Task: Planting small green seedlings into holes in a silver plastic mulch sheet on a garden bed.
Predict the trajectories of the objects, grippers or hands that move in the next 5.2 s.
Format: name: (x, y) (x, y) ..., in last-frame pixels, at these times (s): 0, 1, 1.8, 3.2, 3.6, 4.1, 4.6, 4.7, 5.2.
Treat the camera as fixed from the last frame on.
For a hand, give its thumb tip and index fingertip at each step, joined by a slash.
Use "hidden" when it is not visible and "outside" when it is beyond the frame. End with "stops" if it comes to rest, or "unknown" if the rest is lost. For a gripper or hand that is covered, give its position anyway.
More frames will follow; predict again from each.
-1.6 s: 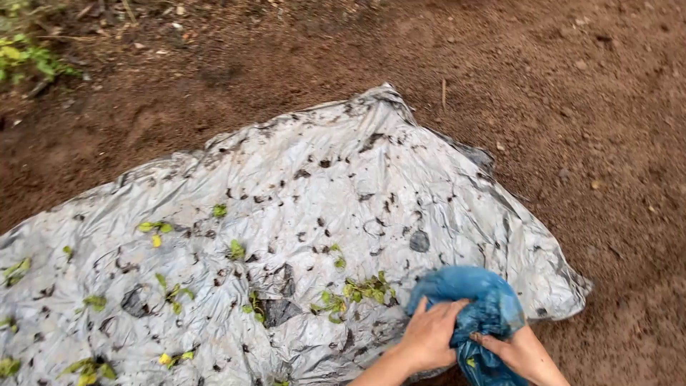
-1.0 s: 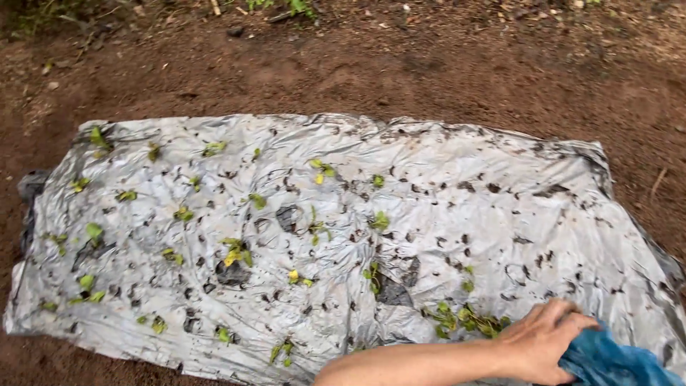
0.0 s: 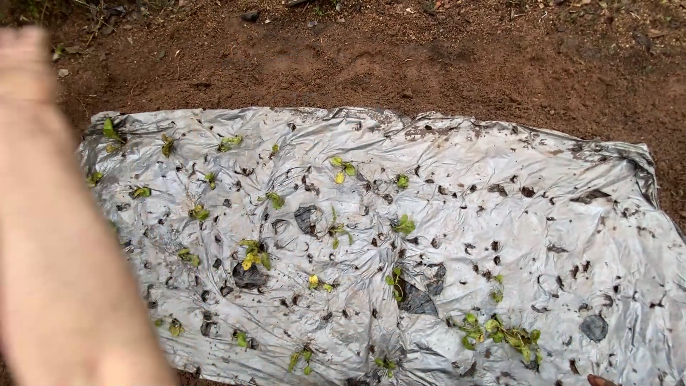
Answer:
bunch of green seedlings: (502, 335) (516, 331) (579, 346) stops
small green seedling: hidden hidden (514, 290) (530, 292) (488, 311) (471, 307) (470, 308) (471, 307) (464, 312)
left hand: (172, 89)/(158, 76) (432, 345)/(446, 328) (439, 302)/(452, 284) (524, 301)/(516, 290) (476, 309)/(478, 305) (461, 306)/(465, 298) (463, 298)/(464, 294) (457, 297)/(460, 293) (454, 308)/(454, 305)
right hand: (601, 371)/(595, 343) (482, 346)/(470, 329) (515, 301)/(519, 293) (530, 293)/(527, 282) (527, 299)/(528, 289) (477, 305)/(477, 299) (476, 303)/(475, 303) (478, 304)/(478, 303) (470, 310)/(471, 309)

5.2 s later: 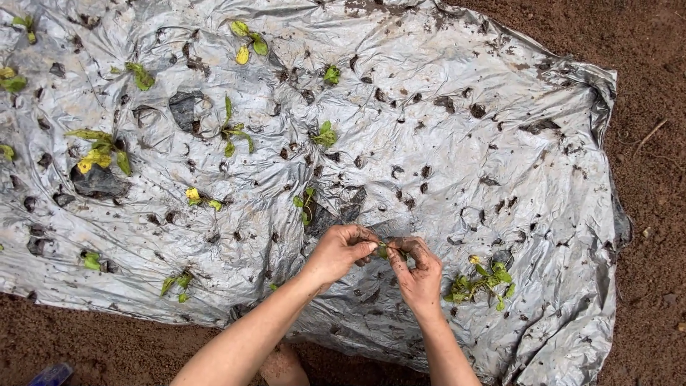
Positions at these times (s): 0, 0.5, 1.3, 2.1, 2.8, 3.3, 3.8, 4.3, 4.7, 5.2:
small green seedling: (383, 249) (378, 253) (377, 276) (370, 288) (364, 297) (362, 297) (366, 291) (375, 281) (377, 293) (372, 296)
left hand: (373, 245)/(374, 240) (370, 250)/(366, 236) (348, 346)/(355, 340) (347, 345)/(360, 340) (349, 336)/(355, 331) (356, 306)/(355, 291) (359, 301)/(361, 295) (354, 290)/(355, 286) (349, 298)/(361, 290) (351, 297)/(360, 283)
right hand: (390, 247)/(390, 246) (376, 257)/(380, 243) (376, 287)/(377, 274) (357, 309)/(361, 293) (369, 302)/(373, 291) (369, 299)/(373, 291) (367, 309)/(366, 284) (382, 287)/(385, 288) (376, 311)/(375, 303) (362, 309)/(362, 299)

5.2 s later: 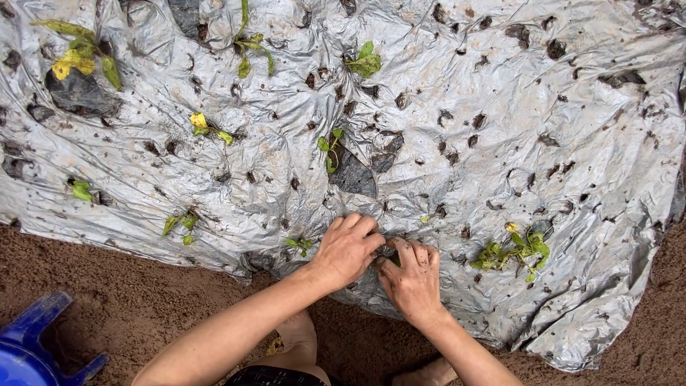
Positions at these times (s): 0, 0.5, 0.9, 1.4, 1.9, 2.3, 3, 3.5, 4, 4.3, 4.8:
small green seedling: (392, 256) (391, 257) (389, 257) (387, 257) (383, 266) (378, 261) (379, 254) stops
left hand: (369, 255)/(379, 241) (362, 258)/(370, 237) (358, 259)/(366, 239) (362, 259)/(364, 250) (371, 247)/(370, 239) (364, 252)/(370, 241) (366, 261)/(379, 234) (385, 255)/(391, 215) (387, 256)/(390, 216) (382, 255)/(386, 217) (381, 256)/(385, 218)
right hand: (380, 269)/(382, 259) (372, 262)/(373, 256) (377, 262)/(373, 256) (403, 274)/(404, 257) (390, 279)/(397, 268) (384, 269)/(390, 268) (399, 251)/(405, 250) (411, 187)/(411, 179) (404, 192)/(413, 173) (404, 190)/(409, 175) (403, 169)/(406, 169)

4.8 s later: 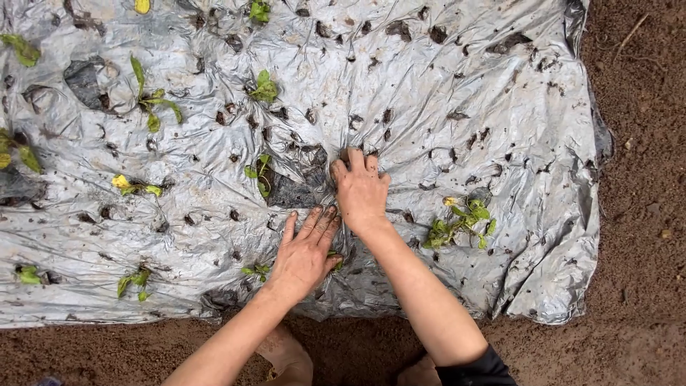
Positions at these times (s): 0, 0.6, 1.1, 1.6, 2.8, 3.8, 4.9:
small green seedling: hidden (475, 212) (473, 213) (360, 198) (331, 194) (337, 194) (337, 194)
left hand: (339, 260)/(335, 224) (336, 261)/(335, 224) (333, 249)/(335, 218) (328, 215)/(331, 185) (320, 213)/(325, 200) (326, 190)/(334, 175) (345, 167)/(348, 139)
right hand: (334, 174)/(339, 172) (474, 237)/(478, 229) (479, 233)/(482, 227) (358, 205)/(358, 199) (347, 199)/(345, 198) (353, 181)/(347, 166) (364, 118)/(364, 102)

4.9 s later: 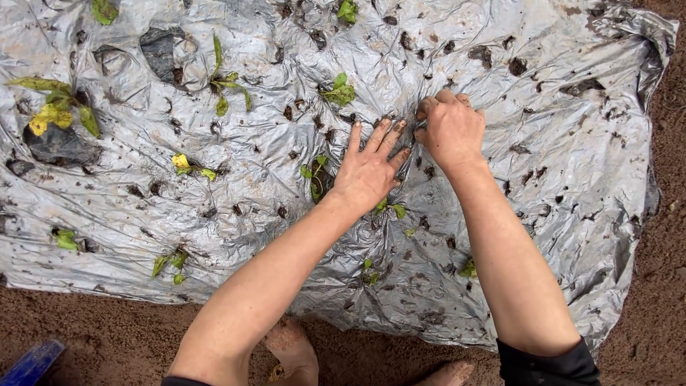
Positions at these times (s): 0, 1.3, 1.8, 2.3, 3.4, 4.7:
bunch of green seedlings: (469, 268) (469, 268) (469, 268) (469, 268) (514, 235) (522, 225)
small green seedling: hidden (511, 244) (502, 242) (518, 231) (530, 234) (426, 232)
left hand: (397, 182)/(404, 154) (391, 185)/(400, 158) (388, 186)/(395, 158) (390, 185)/(396, 157) (390, 184)/(397, 156) (419, 237)/(421, 236)
right hand: (421, 135)/(424, 120) (509, 248)/(517, 251) (504, 261)/(514, 254) (526, 253)/(531, 249) (531, 244)/(537, 241) (427, 239)/(423, 221)

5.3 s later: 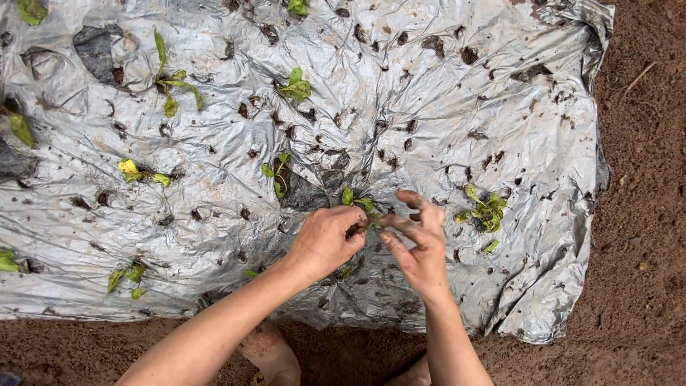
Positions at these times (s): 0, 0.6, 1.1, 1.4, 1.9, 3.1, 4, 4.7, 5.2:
small green seedling: (373, 221) (369, 226) (366, 226) (368, 225) (370, 223) hidden (386, 121) stops
left hand: (360, 235)/(361, 237) (357, 224)/(362, 222) (354, 226)/(355, 221) (362, 225)/(360, 215) (366, 225)/(364, 212) (371, 184)/(373, 144) (452, 186)/(454, 149) (447, 181)/(443, 155) (447, 182)/(448, 154)
right hand: (385, 230)/(383, 220) (361, 236)/(372, 217) (370, 227)/(371, 220) (371, 226)/(374, 225) (374, 223)/(376, 220) (383, 126)/(390, 127) (474, 154)/(477, 150) (458, 127)/(460, 125) (502, 144)/(498, 138)

